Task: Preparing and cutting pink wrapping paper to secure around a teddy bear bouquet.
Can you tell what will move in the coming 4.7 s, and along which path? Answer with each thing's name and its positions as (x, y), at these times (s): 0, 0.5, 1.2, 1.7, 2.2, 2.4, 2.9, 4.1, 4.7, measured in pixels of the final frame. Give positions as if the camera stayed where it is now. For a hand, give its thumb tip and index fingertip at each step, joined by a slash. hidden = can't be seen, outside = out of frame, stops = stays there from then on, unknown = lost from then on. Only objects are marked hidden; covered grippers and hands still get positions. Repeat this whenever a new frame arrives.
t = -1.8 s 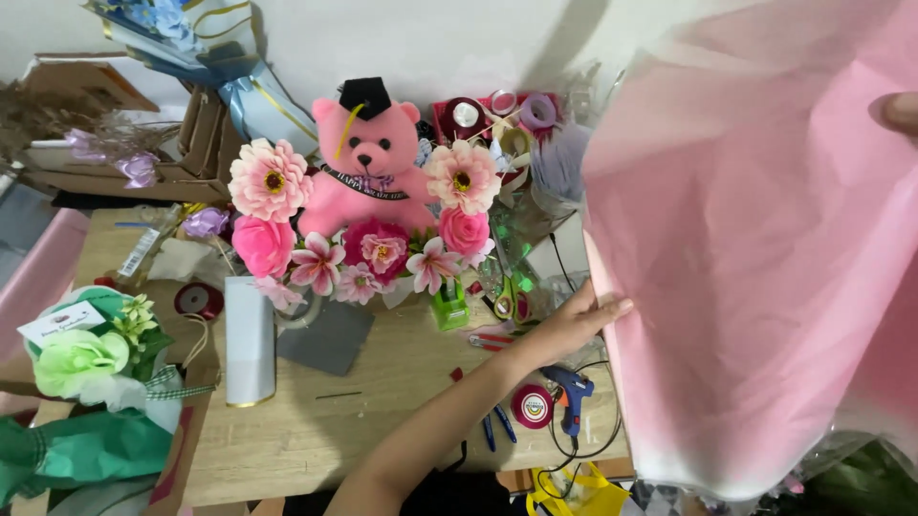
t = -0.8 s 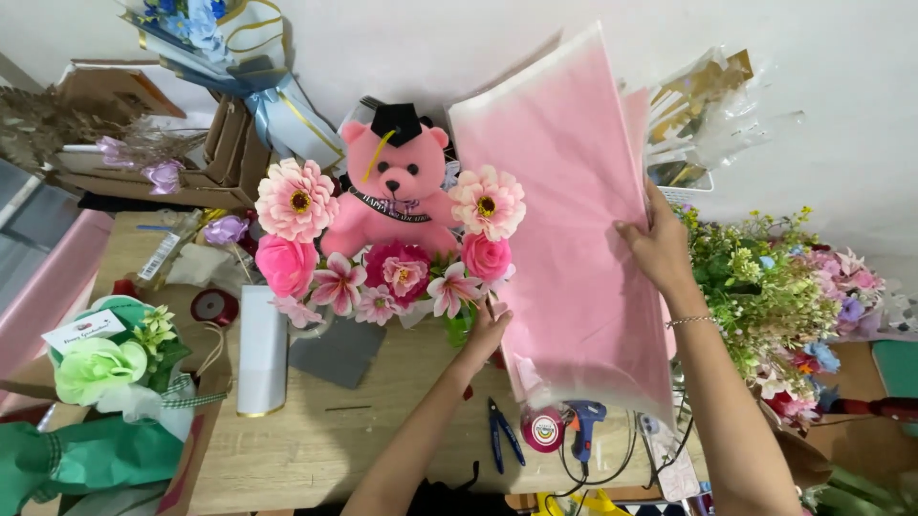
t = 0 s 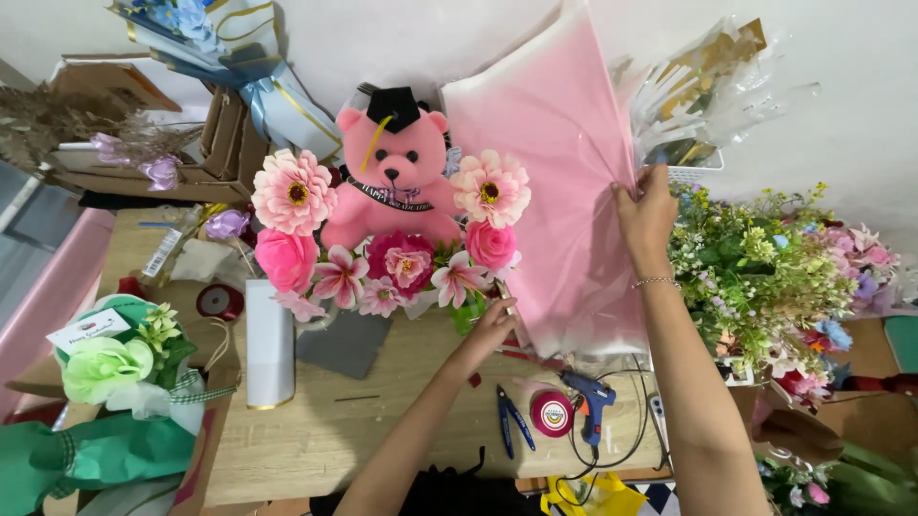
pack of pink gradient wrapping paper in clear sleeve: (559, 193) (562, 214) (683, 362) outside outside outside outside outside outside
iridescent pink wrapping paper pack: (603, 147) (546, 225) (474, 322) stops
left hand: (517, 320)/(514, 297) (512, 341)/(518, 324) (563, 445)/(568, 401) outside outside outside outside outside outside
right hand: (615, 187)/(639, 175) (621, 197)/(641, 184) (811, 329)/(832, 258) outside/(763, 515) outside outside outside outside outside

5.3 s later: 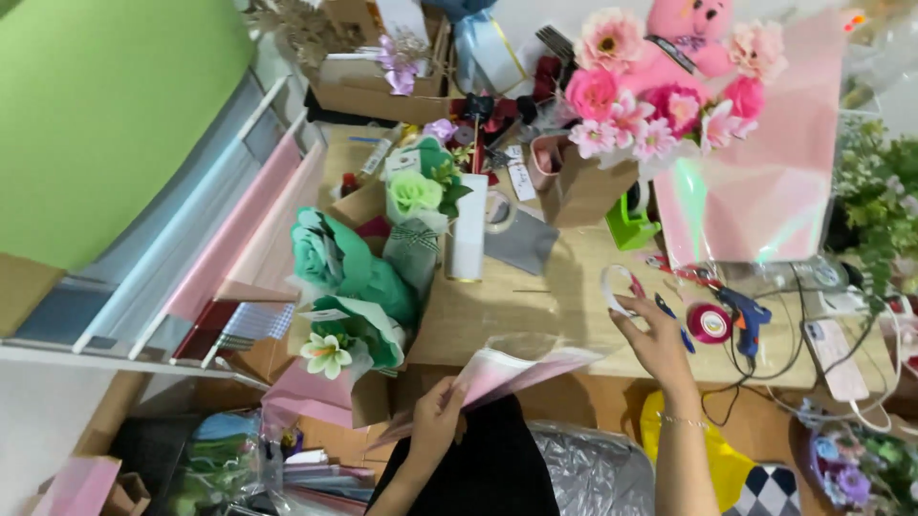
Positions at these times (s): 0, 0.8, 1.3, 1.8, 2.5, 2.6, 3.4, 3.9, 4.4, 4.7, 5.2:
pack of pink gradient wrapping paper in clear sleeve: (502, 377) (534, 351) (504, 381) (578, 459) outside outside outside outside outside outside outside
thin white tape roll: (620, 290) (532, 226) stops
left hand: (463, 388)/(466, 382) (488, 351)/(489, 350) (470, 386)/(474, 382) (533, 453)/(542, 443) outside outside outside outside outside outside outside
right hand: (619, 316)/(620, 301) (556, 256)/(543, 251) (547, 388)/(541, 374) (624, 492)/(633, 496) outside outside outside outside outside outside outside

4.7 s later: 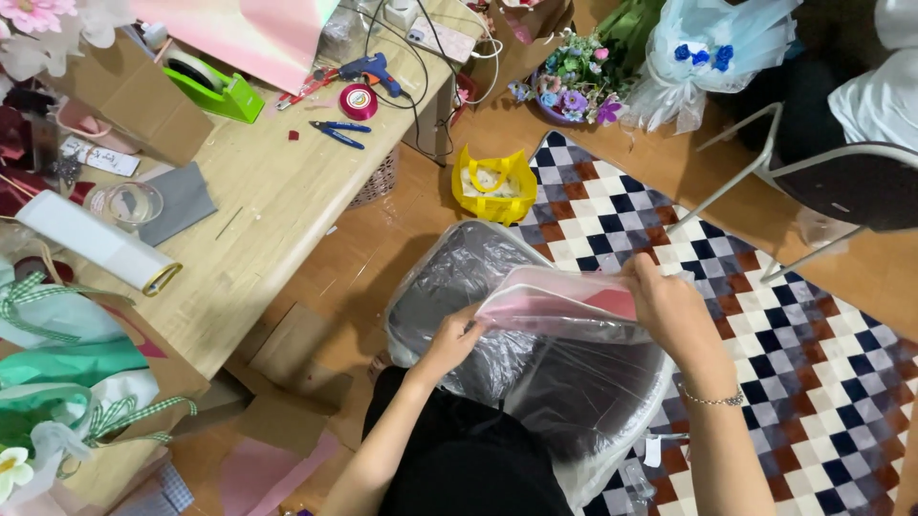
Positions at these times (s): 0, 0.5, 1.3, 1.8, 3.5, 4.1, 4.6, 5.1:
pack of pink gradient wrapping paper in clear sleeve: (556, 304) (587, 309) (620, 292) (601, 268) (485, 312) (520, 175) (558, 219) (491, 286)
pale pink wrapping sheet with white border lines: hidden hidden (727, 260) (678, 199) hidden hidden hidden (810, 231)
left hand: (490, 317)/(498, 307) (508, 325)/(526, 314) (542, 338)/(549, 306) (538, 332)/(553, 312) (432, 299)/(438, 283) (485, 220)/(494, 191) (531, 268)/(562, 261) (429, 359)/(431, 337)
right hand: (624, 278)/(628, 274) (665, 276)/(677, 276) (769, 249)/(770, 238) (768, 222)/(753, 172) unknown

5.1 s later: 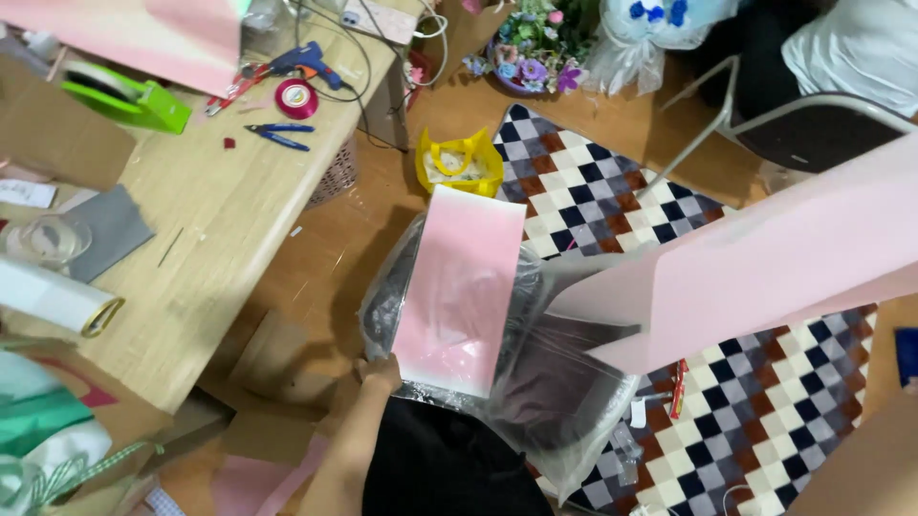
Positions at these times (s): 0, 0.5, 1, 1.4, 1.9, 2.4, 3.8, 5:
pack of pink gradient wrapping paper in clear sleeve: (459, 294) (410, 376) stops
pale pink wrapping sheet with white border lines: (760, 265) (472, 256) (248, 310) (109, 289) (63, 303) (29, 315) (152, 242) (95, 268)
left hand: (395, 372)/(398, 348) (433, 388)/(408, 316) (306, 374)/(289, 351) (169, 366)/(176, 360) (184, 374)/(186, 365) (150, 371)/(150, 355) (207, 311)/(185, 321) (156, 498)/(163, 500)
right hand: (877, 206)/(878, 205) (517, 185)/(511, 174) (257, 209)/(257, 220) (168, 320)/(165, 270) (172, 403)/(158, 335) (172, 376)/(153, 332) (174, 164)/(158, 172) (153, 58)/(135, 53)

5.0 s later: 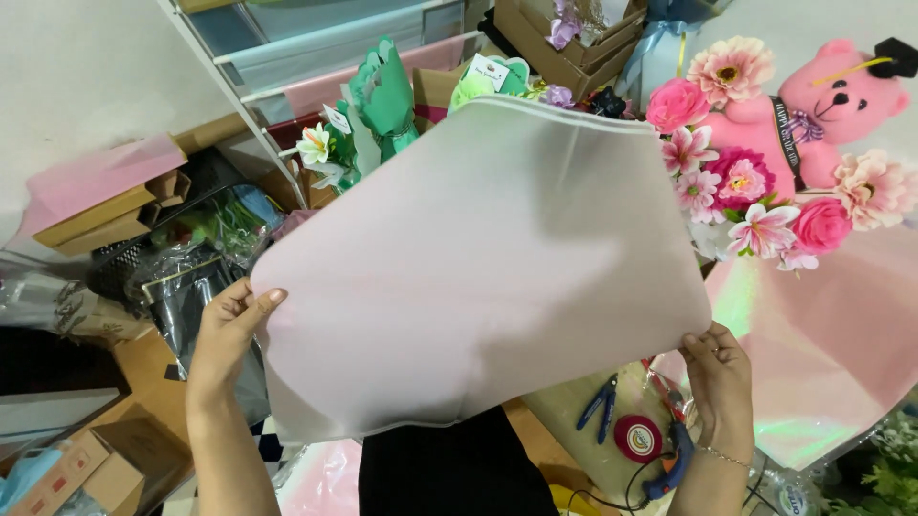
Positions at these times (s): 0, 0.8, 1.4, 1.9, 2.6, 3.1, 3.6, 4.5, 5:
pale pink wrapping sheet with white border lines: (480, 272) (466, 358) (482, 268) (520, 288) (509, 309) (511, 316) (520, 318) (522, 330) (524, 329)
left hand: (278, 295)/(277, 296) (288, 211)/(295, 219) (483, 62)/(494, 48) (591, 127)/(588, 134) (545, 208)/(554, 209) (434, 393)/(430, 396) (443, 415)/(427, 391) (500, 353)/(485, 320) (503, 351)/(490, 319)
right hand: (692, 339)/(699, 324) (750, 338)/(756, 336) (631, 438)/(623, 421) (570, 456)/(576, 437) (542, 454)/(545, 447) (565, 461)/(559, 448) (568, 468)/(565, 460) (578, 486)/(570, 464) (577, 502)/(582, 454)

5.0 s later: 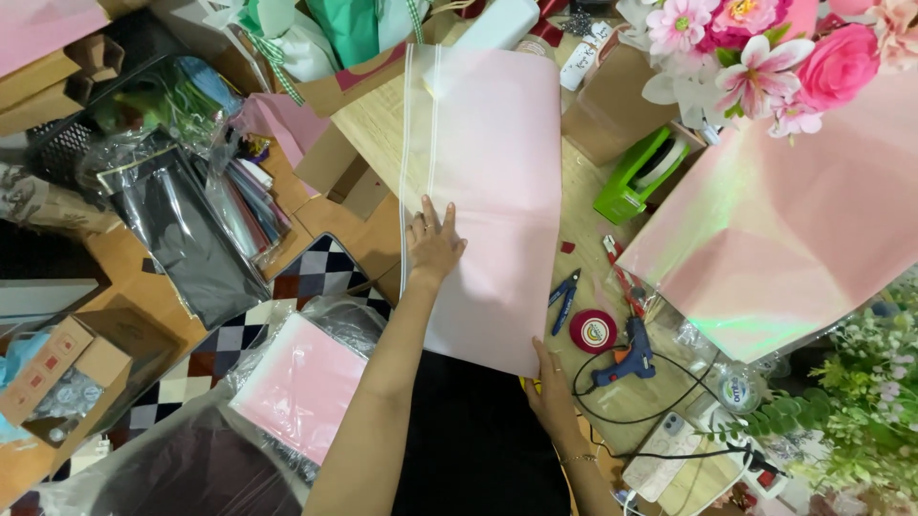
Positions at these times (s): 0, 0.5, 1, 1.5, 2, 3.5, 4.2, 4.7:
right hand: (527, 382)/(535, 338) (528, 378)/(529, 341) (548, 378)/(555, 342) (542, 371)/(550, 333) (550, 380)/(563, 336) (526, 246)/(539, 216) (534, 324)/(544, 308) (521, 349)/(527, 339)

